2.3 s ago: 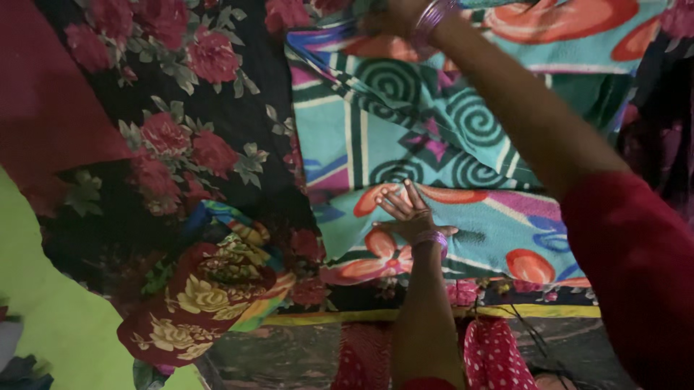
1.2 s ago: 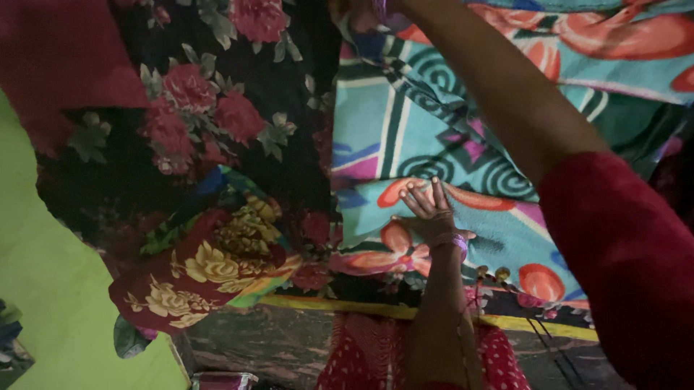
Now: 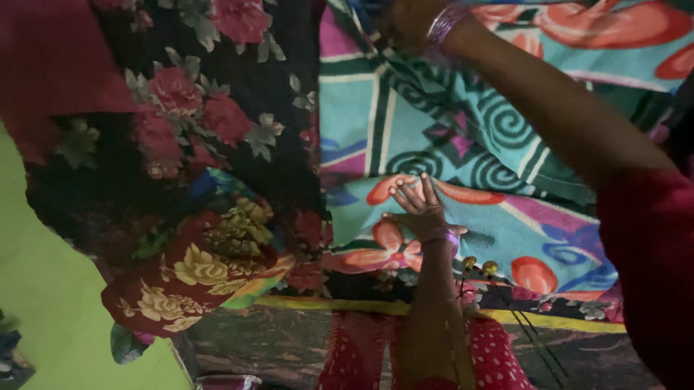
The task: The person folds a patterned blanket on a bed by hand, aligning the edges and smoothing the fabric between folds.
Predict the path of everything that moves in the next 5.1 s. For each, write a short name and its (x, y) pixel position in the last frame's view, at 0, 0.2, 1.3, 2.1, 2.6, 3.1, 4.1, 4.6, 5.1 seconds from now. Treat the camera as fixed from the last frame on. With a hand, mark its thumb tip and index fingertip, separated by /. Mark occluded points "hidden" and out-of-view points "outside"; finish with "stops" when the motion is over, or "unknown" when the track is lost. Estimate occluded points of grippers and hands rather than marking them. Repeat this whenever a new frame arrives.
teal patterned fleece blanket: (472, 141) (465, 140) (469, 150) (467, 147) (466, 145) (457, 144) (443, 150) (445, 166) (437, 171)
left hand: (467, 231)/(420, 173) (466, 230)/(419, 173) (464, 231)/(418, 169) (455, 234)/(409, 170) (453, 230)/(406, 168) (449, 231)/(404, 169) (454, 229)/(407, 165) (456, 235)/(409, 172) (442, 234)/(411, 170)
right hand: (387, 32)/(379, 27) (388, 35)/(380, 27) (428, 78)/(432, 62) unknown

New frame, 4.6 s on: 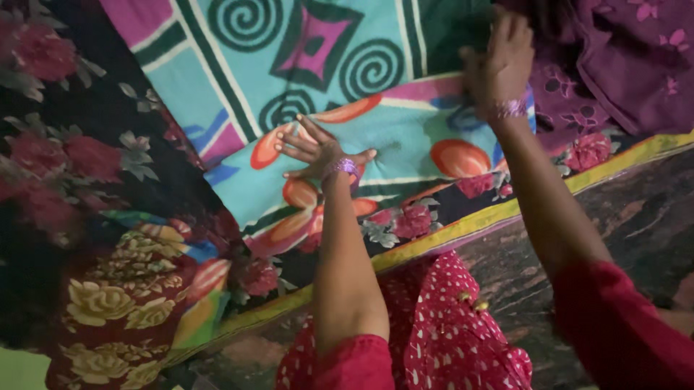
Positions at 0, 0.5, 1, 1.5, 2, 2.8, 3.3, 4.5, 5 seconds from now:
teal patterned fleece blanket: (331, 92) (321, 100) (323, 101) (322, 112) (324, 115) (328, 124) (353, 118) (328, 128) (350, 109)
left hand: (377, 152)/(295, 116) (365, 158)/(294, 113) (318, 219)/(321, 213) (365, 239)/(352, 244) (359, 234)/(349, 244) (306, 227)/(266, 223) (320, 245)/(267, 259) (259, 237)/(242, 231) (300, 242)/(283, 242)
right hand: (465, 58)/(488, 15) (422, 103)/(427, 81) (445, 176)/(435, 167) (466, 121)/(473, 107) (477, 95)/(503, 83) (488, 140)/(513, 123) (488, 163)/(529, 143) (420, 152)/(421, 151) (425, 253)/(430, 245)

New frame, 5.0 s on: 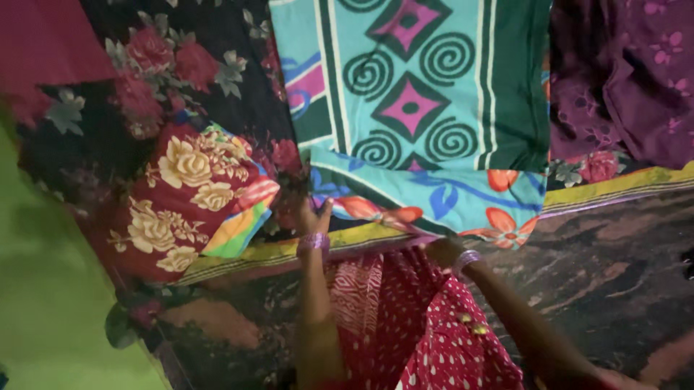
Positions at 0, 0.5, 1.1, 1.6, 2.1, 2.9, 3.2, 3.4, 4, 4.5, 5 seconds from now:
teal patterned fleece blanket: (410, 97) (421, 65) (434, 47) (431, 28) (430, 12) (421, 43) (418, 52) (409, 88) (401, 80) (394, 77) (392, 77)
left hand: (331, 199)/(315, 197) (302, 137)/(301, 136) (358, 114)/(314, 99) (307, 75)/(309, 79) (371, 76)/(326, 28) (324, 143)/(304, 133) (302, 150)/(288, 145) (278, 175)/(274, 170) (338, 130)/(321, 114) (396, 174)/(405, 138) (384, 213)/(388, 192)
right hand: (436, 248)/(442, 243) (477, 117)/(488, 102) (447, 161)/(453, 122) (480, 87)/(477, 87) (483, 75)/(482, 57) (468, 66)/(484, 19) (459, 152)/(453, 136) (450, 236)/(436, 208) (476, 171)/(482, 158) (463, 193)/(452, 180) (464, 211)/(459, 189)

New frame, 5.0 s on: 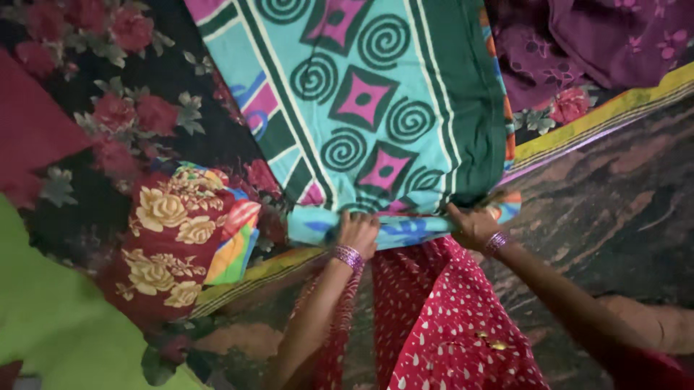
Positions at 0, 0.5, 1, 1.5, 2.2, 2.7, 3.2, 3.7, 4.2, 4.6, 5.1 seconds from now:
teal patterned fleece blanket: (360, 100) (385, 120) (368, 112) (370, 102) (383, 102) (389, 99) (372, 83) (379, 81) (373, 118) (369, 130) (366, 130)
left hand: (373, 243)/(374, 220) (387, 265)/(382, 214) (407, 277)/(399, 239) (405, 247)/(374, 220) (404, 254)/(378, 217) (402, 252)/(387, 234) (362, 251)/(352, 239) (367, 261)/(352, 248) (349, 266)/(327, 235) (353, 276)/(349, 269) (372, 284)/(375, 279)
right hand: (455, 229)/(447, 206) (471, 246)/(454, 224) (478, 247)/(457, 221) (455, 231)/(453, 211) (448, 232)/(444, 213) (456, 234)/(457, 214) (479, 209)/(475, 200) (470, 233)/(474, 213) (477, 232)/(475, 218) (477, 233)/(472, 220) (483, 236)/(480, 223)

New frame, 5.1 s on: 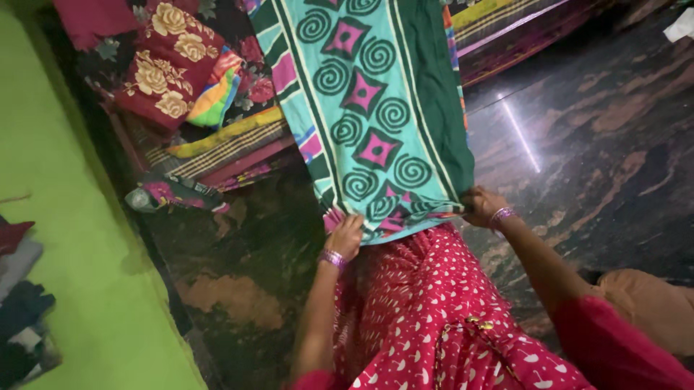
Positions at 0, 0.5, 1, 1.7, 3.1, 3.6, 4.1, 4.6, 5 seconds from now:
teal patterned fleece blanket: (365, 97) (410, 75) (384, 59) (372, 56) (380, 48) (381, 37) (380, 32) (394, 38) (398, 43)
left hand: (354, 240)/(358, 236) (362, 221)/(367, 192) (358, 210)/(364, 203) (336, 202)/(346, 186) (307, 61)/(308, 37) (302, 50)/(299, 28) (307, 45)/(300, 27) (308, 20)/(304, 4) (307, 9)/(305, 0)
right hand: (463, 214)/(462, 203) (489, 199)/(479, 185) (484, 186)/(476, 174) (481, 176)/(474, 168) (467, 44)/(474, 23) (460, 16)/outside (462, 11)/outside outside outside

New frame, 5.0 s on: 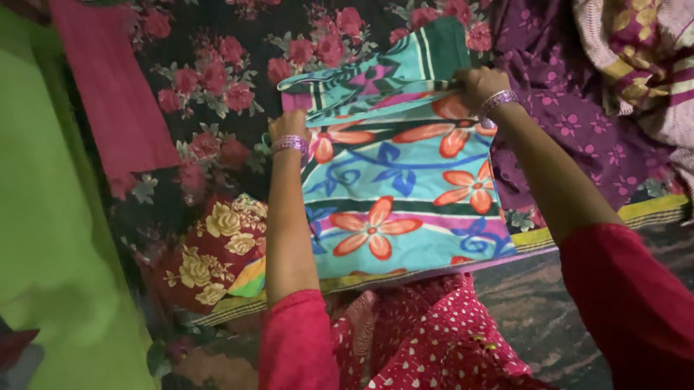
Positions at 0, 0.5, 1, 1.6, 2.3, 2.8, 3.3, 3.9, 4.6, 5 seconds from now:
teal patterned fleece blanket: (393, 157) (395, 170) (401, 174) (402, 152) (401, 158) (374, 94) (380, 90) (385, 90) (386, 109) (378, 143)
left hand: (306, 129)/(304, 122) (340, 178)/(323, 166) (360, 245)/(351, 229) (352, 120)/(349, 92) (327, 75)/(328, 73) (315, 57)/(315, 52) (368, 77)/(361, 45) (373, 126)/(360, 89) (353, 172)/(351, 155) (365, 245)/(364, 231)
right hand: (457, 92)/(456, 83) (463, 135)/(462, 131) (474, 209)/(473, 203) (423, 95)/(415, 72) (406, 60)/(408, 48) unknown

